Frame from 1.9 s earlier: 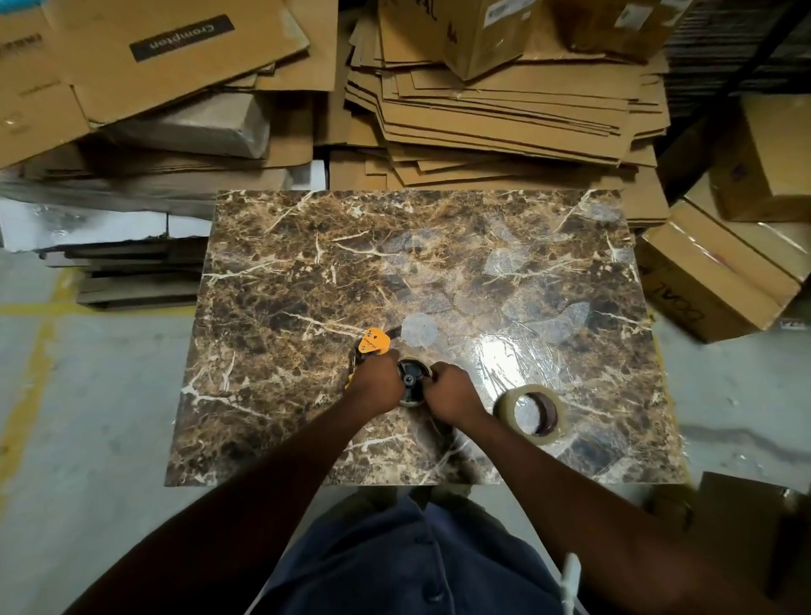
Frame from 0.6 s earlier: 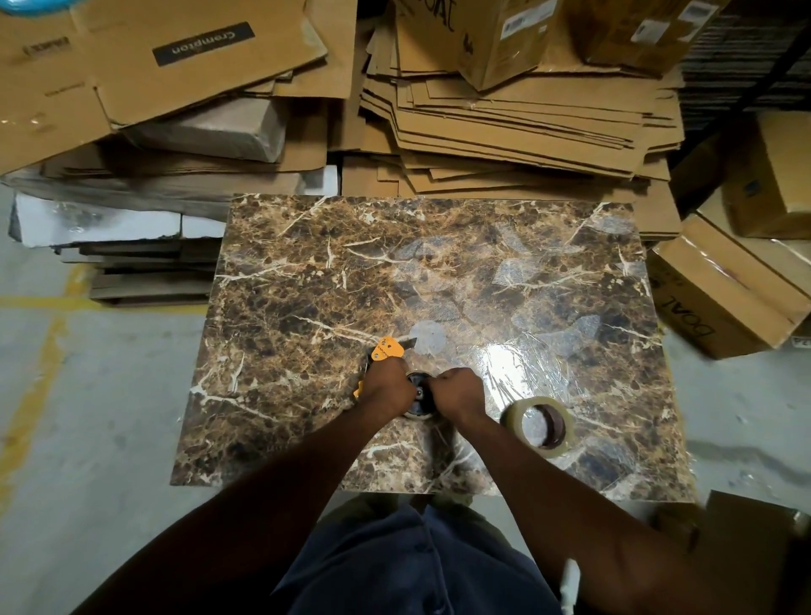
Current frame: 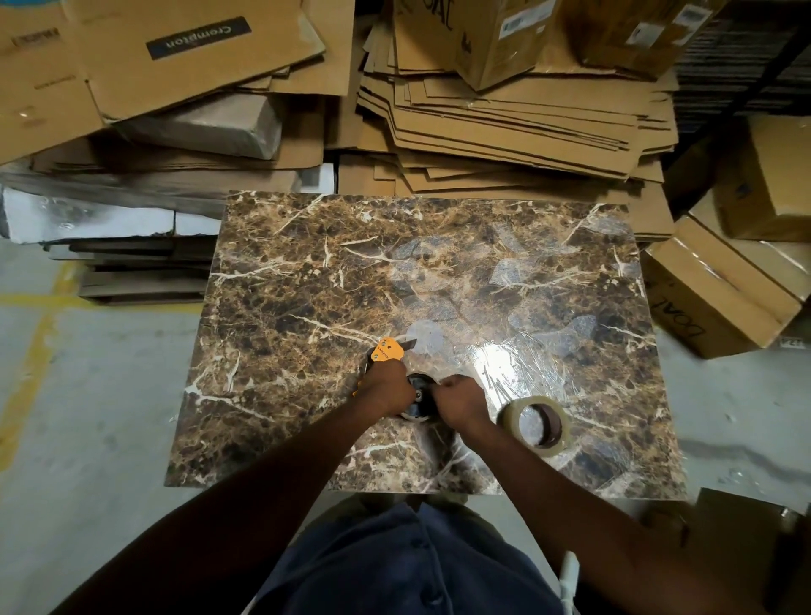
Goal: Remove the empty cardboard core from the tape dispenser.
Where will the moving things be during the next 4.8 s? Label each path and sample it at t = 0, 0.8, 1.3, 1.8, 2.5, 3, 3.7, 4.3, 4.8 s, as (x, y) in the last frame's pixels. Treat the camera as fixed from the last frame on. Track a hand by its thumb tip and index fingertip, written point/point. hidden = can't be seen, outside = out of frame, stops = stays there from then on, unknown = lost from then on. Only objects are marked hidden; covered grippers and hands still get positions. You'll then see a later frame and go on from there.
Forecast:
empty cardboard tape core: (419, 397) (419, 401) (418, 408) (419, 409) (426, 404) (420, 388) (423, 396) (431, 387) (486, 340)
left hand: (407, 388)/(401, 381) (403, 404)/(408, 390) (400, 411)/(410, 388) (402, 415)/(409, 393) (408, 407)/(414, 401) (404, 382)/(398, 389) (407, 385)/(397, 396) (422, 380)/(416, 376) (485, 321)/(474, 331)
right hand: (426, 386)/(442, 400) (433, 402)/(447, 411) (433, 413)/(446, 422) (432, 413)/(440, 419) (441, 408)/(445, 414) (438, 379)/(445, 394) (445, 385)/(444, 390) (446, 378)/(450, 373) (511, 323)/(511, 339)

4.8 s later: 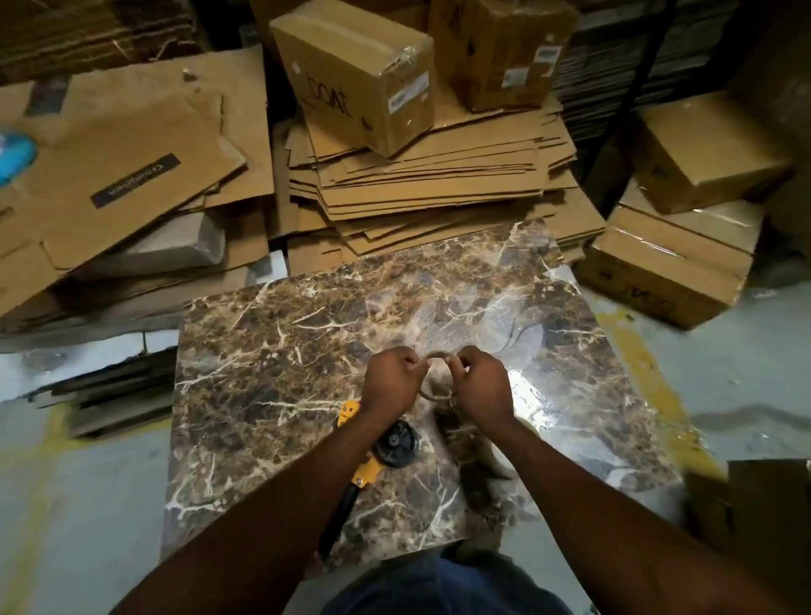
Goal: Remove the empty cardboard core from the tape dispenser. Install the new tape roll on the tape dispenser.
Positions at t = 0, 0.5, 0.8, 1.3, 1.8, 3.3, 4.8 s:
empty cardboard tape core: (437, 377) (472, 369) stops
full roll of packing tape: (499, 457) (499, 457) (499, 457) (514, 445) (473, 425) (395, 440) (390, 440)
left hand: (427, 361)/(420, 372) (462, 370)/(461, 348) (459, 368)/(441, 341) (496, 433)/(485, 437) (457, 410)/(450, 410) (373, 439)/(376, 421) (369, 433)/(375, 410)
right hand: (453, 355)/(457, 370) (481, 364)/(488, 363) (482, 368)/(492, 364) (506, 423)/(527, 430) (482, 407)/(483, 404) (409, 429)/(419, 438) (404, 432)/(414, 438)

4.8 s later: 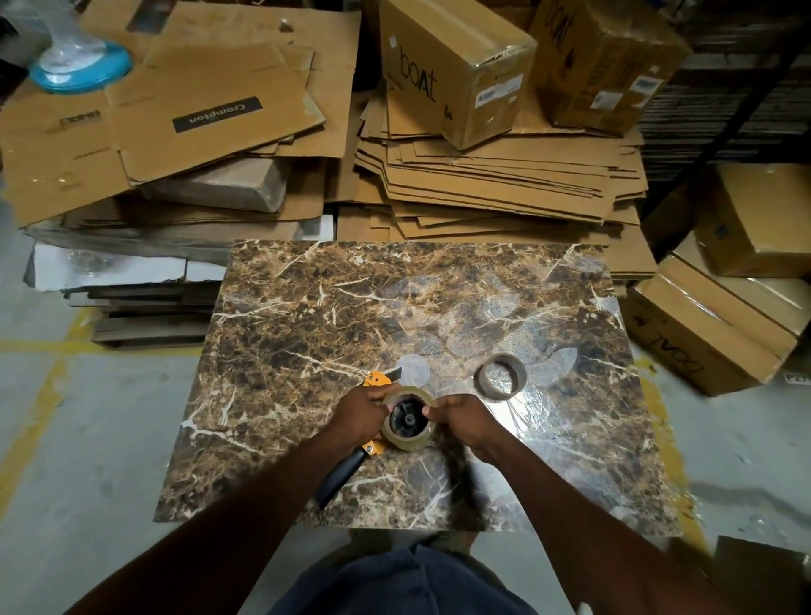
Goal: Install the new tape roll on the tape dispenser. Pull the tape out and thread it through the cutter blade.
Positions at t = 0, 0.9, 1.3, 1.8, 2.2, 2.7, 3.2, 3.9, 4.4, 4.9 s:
orange and black tape dispenser: (373, 434) (370, 434) (374, 436) (373, 439) (372, 438) (369, 430) (368, 430) (380, 419) stops
left hand: (388, 407)/(399, 387) (375, 404)/(392, 397) (372, 414)/(378, 424) (381, 406)/(387, 413) (371, 387)/(370, 404) (364, 404)/(356, 416) (354, 409)/(350, 413) (394, 455)/(379, 442) (378, 428)/(371, 431) (377, 430)/(374, 436)
right hand: (424, 415)/(430, 422) (427, 426)/(439, 427) (426, 428)/(429, 428) (423, 434)/(438, 434) (427, 433)/(448, 447) (397, 401)/(390, 373) (381, 396)/(372, 376) (427, 424)/(429, 404) (426, 432)/(434, 426) (421, 428)/(439, 435)

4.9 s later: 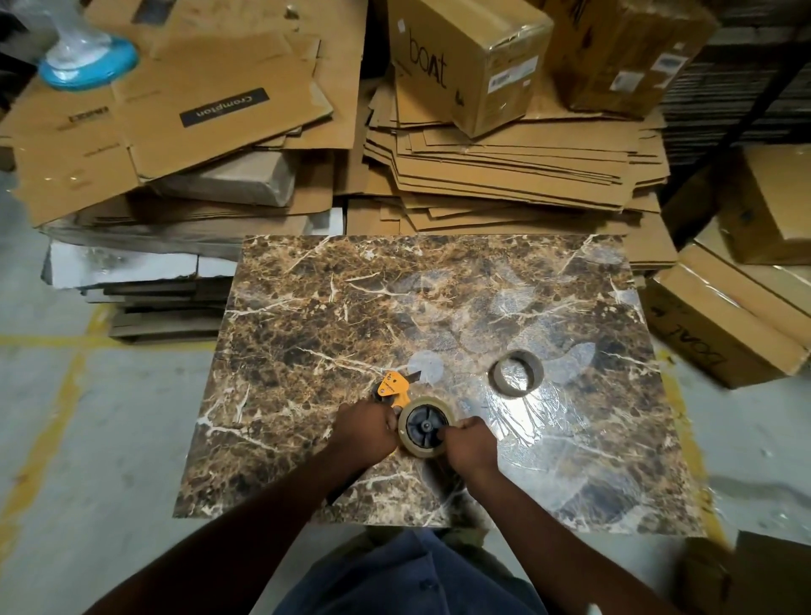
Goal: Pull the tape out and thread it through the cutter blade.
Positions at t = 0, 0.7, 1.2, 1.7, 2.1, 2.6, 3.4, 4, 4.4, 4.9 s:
orange and black tape dispenser: (393, 418) (390, 427) (393, 425) (375, 433) (376, 415) (365, 431) stops
full roll of packing tape: (426, 426) (427, 427) (426, 426) (413, 423) (402, 421) (396, 417) (400, 421) (400, 420) (400, 422) (408, 418)
left hand: (391, 429)/(388, 434) (379, 410)/(382, 409) (391, 414)/(385, 423) (379, 434)/(375, 439) (372, 427)/(365, 438) (343, 413)/(344, 419) (308, 383)/(311, 390) (358, 354)/(363, 352) (382, 372)/(381, 339) (348, 357)/(351, 339)
right hand: (435, 426)/(453, 433) (436, 429)/(452, 436) (434, 427)/(453, 435) (382, 417)/(375, 370) (380, 425)/(370, 374) (379, 441)/(370, 376) (385, 431)/(371, 377) (386, 425)/(371, 379) (390, 418)/(375, 385) (391, 381)/(388, 377)

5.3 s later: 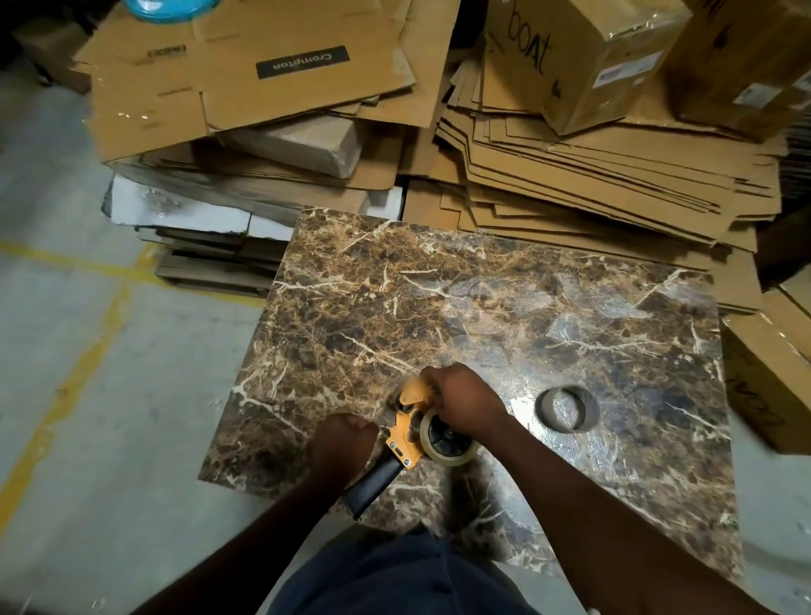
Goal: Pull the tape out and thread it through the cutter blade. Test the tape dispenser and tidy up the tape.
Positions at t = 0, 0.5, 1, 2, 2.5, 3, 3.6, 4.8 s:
orange and black tape dispenser: (404, 439) (405, 439) (413, 435) (448, 415) (483, 403) (473, 351) (438, 363) (420, 361)
full roll of packing tape: (449, 436) (449, 436) (449, 437) (480, 421) (528, 403) (516, 321) (458, 327) (413, 343)
left hand: (373, 426)/(370, 445) (383, 415)/(370, 446) (406, 417)/(395, 431) (433, 448)/(436, 401) (463, 437)/(463, 387) (423, 350)/(416, 331) (389, 332)/(398, 326) (379, 313)/(385, 316)
right hand: (437, 392)/(430, 385) (432, 394)/(430, 378) (439, 392)/(431, 378) (439, 435)/(467, 478) (445, 420)/(433, 412) (453, 376)/(448, 372) (435, 393)/(438, 393) (429, 399)/(429, 386)

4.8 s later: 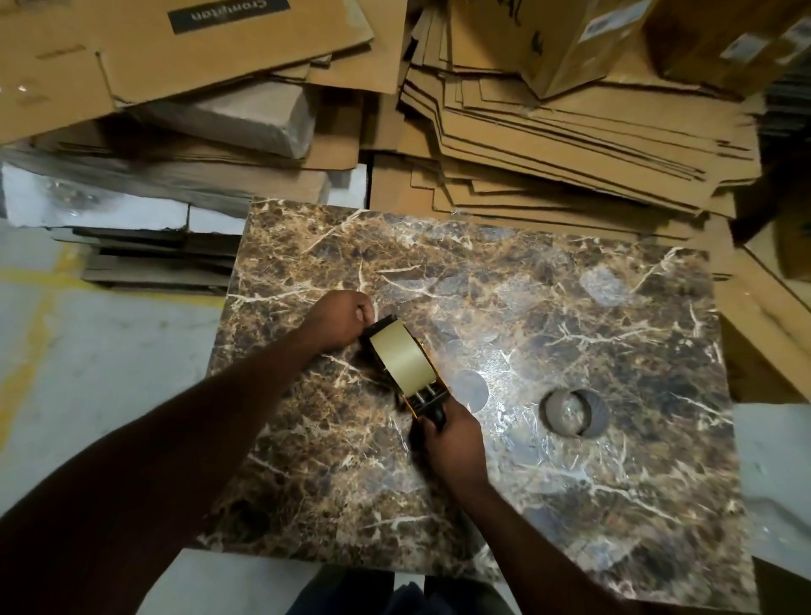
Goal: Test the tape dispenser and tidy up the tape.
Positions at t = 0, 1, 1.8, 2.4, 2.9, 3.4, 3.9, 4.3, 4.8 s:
orange and black tape dispenser: (413, 378) (451, 436) (474, 470) (498, 501) (506, 511) (521, 546) (531, 562) outside outside
full roll of packing tape: (403, 358) (437, 414) (462, 447) (484, 472) (490, 485) (507, 517) (515, 533) (554, 587) (575, 560)
left hand: (359, 324)/(367, 328) (373, 325)/(359, 324) (394, 437)/(423, 406) (462, 480)/(468, 440) (476, 482)/(469, 437) (491, 521)/(485, 506) (482, 500)/(459, 427) (485, 519)/(469, 446) (483, 498)/(489, 478)
right hand: (427, 422)/(426, 406) (462, 480)/(460, 474) (489, 518)/(489, 511) (518, 553)/(515, 552) (525, 567)/(522, 562) (538, 604)/(541, 601) outside/(553, 601) outside outside

